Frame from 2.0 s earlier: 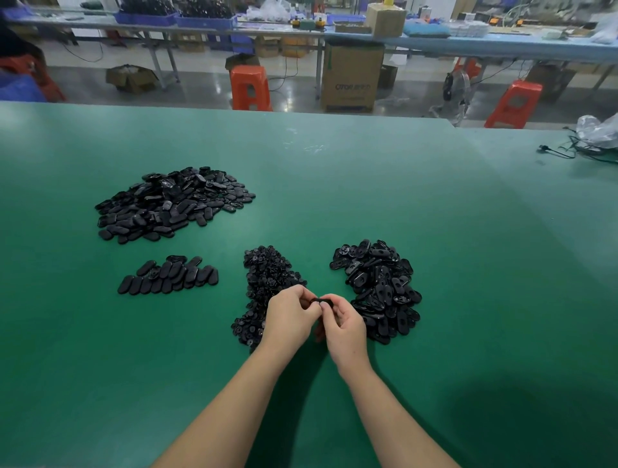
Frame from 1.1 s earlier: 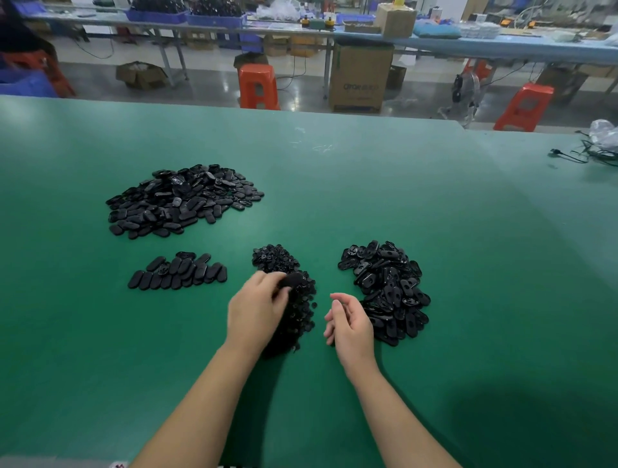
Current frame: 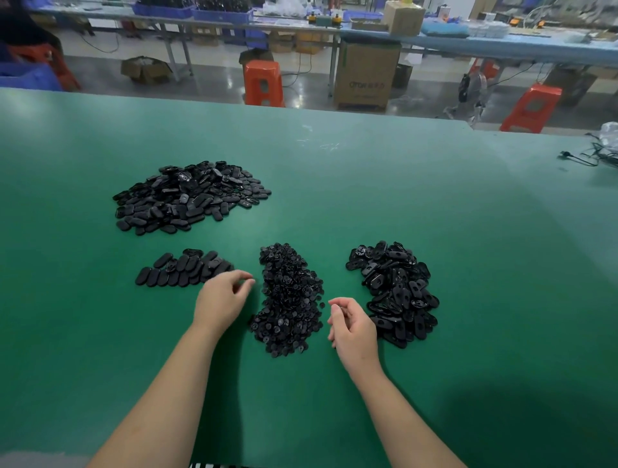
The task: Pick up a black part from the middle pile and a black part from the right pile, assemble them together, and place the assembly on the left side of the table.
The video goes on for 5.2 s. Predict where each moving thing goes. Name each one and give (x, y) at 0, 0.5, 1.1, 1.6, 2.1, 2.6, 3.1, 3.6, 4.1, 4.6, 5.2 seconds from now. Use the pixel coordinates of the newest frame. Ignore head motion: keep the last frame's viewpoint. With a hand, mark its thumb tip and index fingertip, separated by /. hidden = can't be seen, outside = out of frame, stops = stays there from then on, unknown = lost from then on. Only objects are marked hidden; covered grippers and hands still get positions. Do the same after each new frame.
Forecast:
black oval plastic shell: hidden hidden hidden (377, 280) (350, 285) (344, 291) (333, 298) (334, 300) (335, 301) stops
small black round insert: hidden hidden hidden hidden hidden hidden hidden (268, 275) (316, 286) (334, 301) (337, 301)
left hand: (250, 279)/(251, 279) (264, 285)/(260, 285) (263, 287)/(261, 291) (264, 287)/(261, 292) (259, 285)/(257, 291) (257, 283)/(255, 291) (254, 282)/(256, 287) (265, 281)/(274, 268) (311, 285)/(312, 283) (327, 303)/(332, 303) (333, 303)/(333, 301)
right hand: (334, 307)/(326, 308) (332, 311)/(324, 310) (371, 280)/(384, 269) (369, 283)/(386, 275) (355, 290)/(352, 276) (345, 292)/(337, 289) (337, 308)/(335, 292) (338, 307)/(330, 294) (344, 303)/(333, 294) (343, 304)/(332, 297) (345, 305)/(333, 300)

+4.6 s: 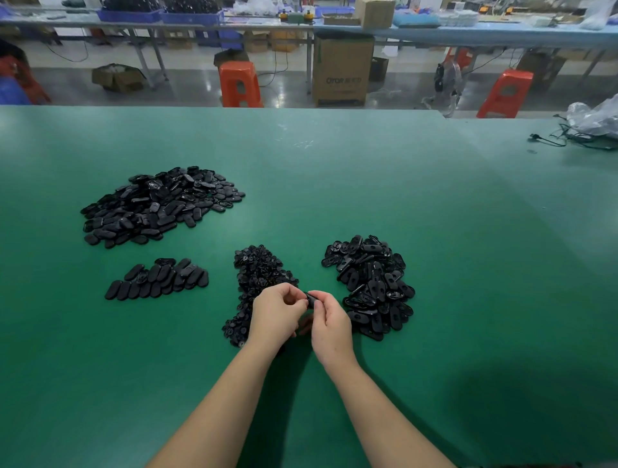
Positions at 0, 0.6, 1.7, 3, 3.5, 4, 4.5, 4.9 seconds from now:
black oval plastic shell: (311, 300) (313, 300) (314, 301) (169, 291) stops
left hand: (301, 302)/(305, 302) (307, 301)/(306, 300) (309, 302)/(310, 304) (175, 289)/(166, 291) (206, 292)/(208, 288) (211, 302)/(220, 289) (208, 305)/(217, 292) (201, 313)/(214, 292)
right hand: (317, 301)/(307, 296) (319, 302)/(307, 298) (317, 302)/(310, 300) (309, 303)/(301, 304) (306, 307)/(298, 308) (306, 307)/(298, 308) (351, 319)/(347, 299) (351, 320)/(344, 304)

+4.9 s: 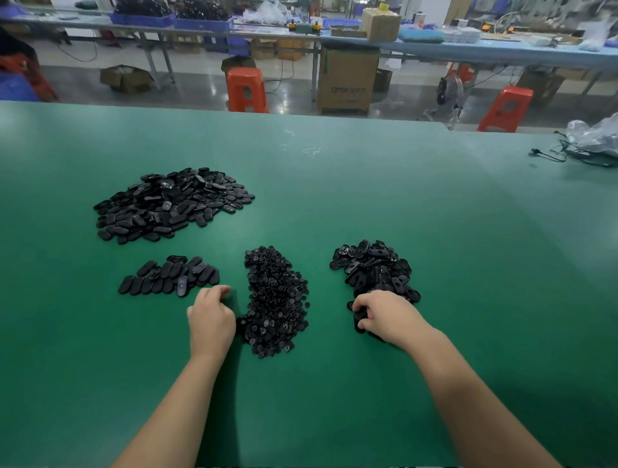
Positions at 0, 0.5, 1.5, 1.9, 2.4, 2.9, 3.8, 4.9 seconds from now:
black oval plastic shell: hidden (367, 292) (330, 303) (329, 303) (328, 304) stops
small black round insert: hidden hidden hidden hidden (244, 314) (248, 305) (308, 299) (315, 302)
left hand: (213, 310)/(225, 290) (210, 310)/(223, 290) (228, 313)/(234, 302) (247, 319)/(246, 313) (245, 314)/(246, 312) (246, 308)/(246, 312) (305, 303)/(308, 297) (309, 307)/(313, 303)
right hand: (359, 321)/(352, 305) (351, 299)/(359, 296) (328, 307)/(327, 302) (328, 309)/(323, 302) (329, 309)/(321, 308) (328, 307)/(320, 311) (326, 312)/(327, 302) (328, 310)/(324, 299)

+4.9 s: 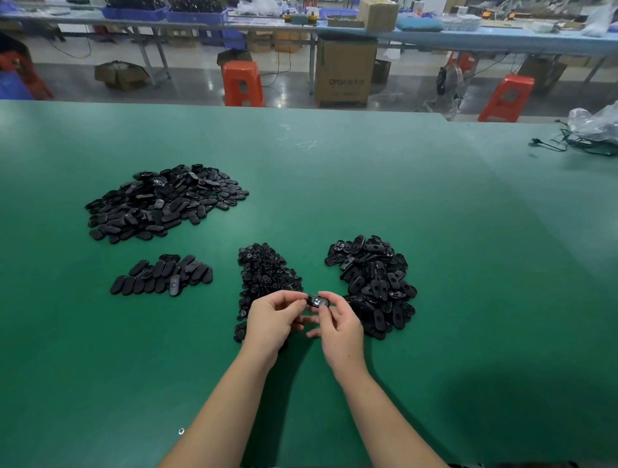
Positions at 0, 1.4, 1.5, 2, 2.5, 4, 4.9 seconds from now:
black oval plastic shell: (318, 302) (312, 303) (313, 304) (316, 306) (318, 308) (162, 279) (161, 291)
left hand: (303, 305)/(307, 300) (310, 303)/(305, 292) (310, 306)/(307, 299) (308, 307)/(307, 306) (311, 307)/(307, 311) (161, 287)/(150, 289) (228, 289)/(231, 293)
right hand: (323, 308)/(317, 297) (319, 311)/(310, 303) (319, 312)/(310, 303) (318, 309)/(310, 305) (318, 307)/(311, 305) (320, 307)/(315, 300) (317, 310)/(306, 308)

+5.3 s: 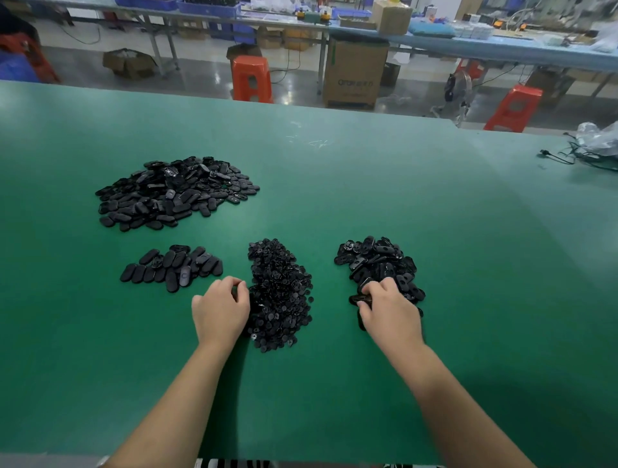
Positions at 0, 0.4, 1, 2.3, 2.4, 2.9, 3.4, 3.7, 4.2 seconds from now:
black oval plastic shell: hidden (368, 290) (331, 301) (335, 302) (336, 302) (337, 302) (331, 303) (330, 300) (335, 300)
small black round insert: hidden hidden hidden hidden hidden (241, 278) (297, 278) (312, 288) (330, 297)
left hand: (238, 282)/(241, 290) (233, 286)/(241, 291) (235, 292)/(247, 287) (239, 291)/(242, 289) (238, 291)/(242, 285) (236, 282)/(243, 275) (295, 283)/(296, 278) (309, 292)/(307, 290) (325, 299)/(330, 301)
right hand: (361, 298)/(368, 291) (365, 300)/(371, 298) (333, 301)/(333, 302) (334, 305)/(331, 303) (334, 303)/(334, 304) (341, 303)/(335, 299) (334, 303)/(330, 303) stops

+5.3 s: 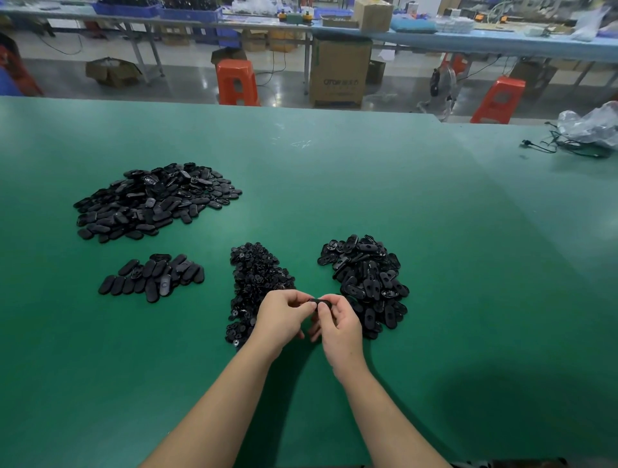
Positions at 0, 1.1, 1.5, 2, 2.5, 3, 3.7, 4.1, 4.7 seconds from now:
black oval plastic shell: (322, 303) (313, 304) (211, 275) (161, 285) stops
black oval plastic shell: hidden hidden hidden hidden hidden (351, 285) (328, 284) (312, 298) (314, 298)
left hand: (313, 304)/(316, 306) (308, 305)/(315, 293) (213, 283)/(202, 280) (183, 288)/(154, 283) (221, 290)/(232, 289) (229, 291)/(234, 290) (221, 294)/(232, 291) (227, 298)/(233, 293) (234, 298)/(236, 299)
right hand: (322, 306)/(318, 306) (323, 303)/(316, 306) (317, 305)/(311, 304) (316, 306)/(309, 309) (307, 310)/(300, 320) (352, 290)/(355, 284) (328, 285)/(320, 283) (311, 302)/(312, 287) (323, 297)/(318, 297)

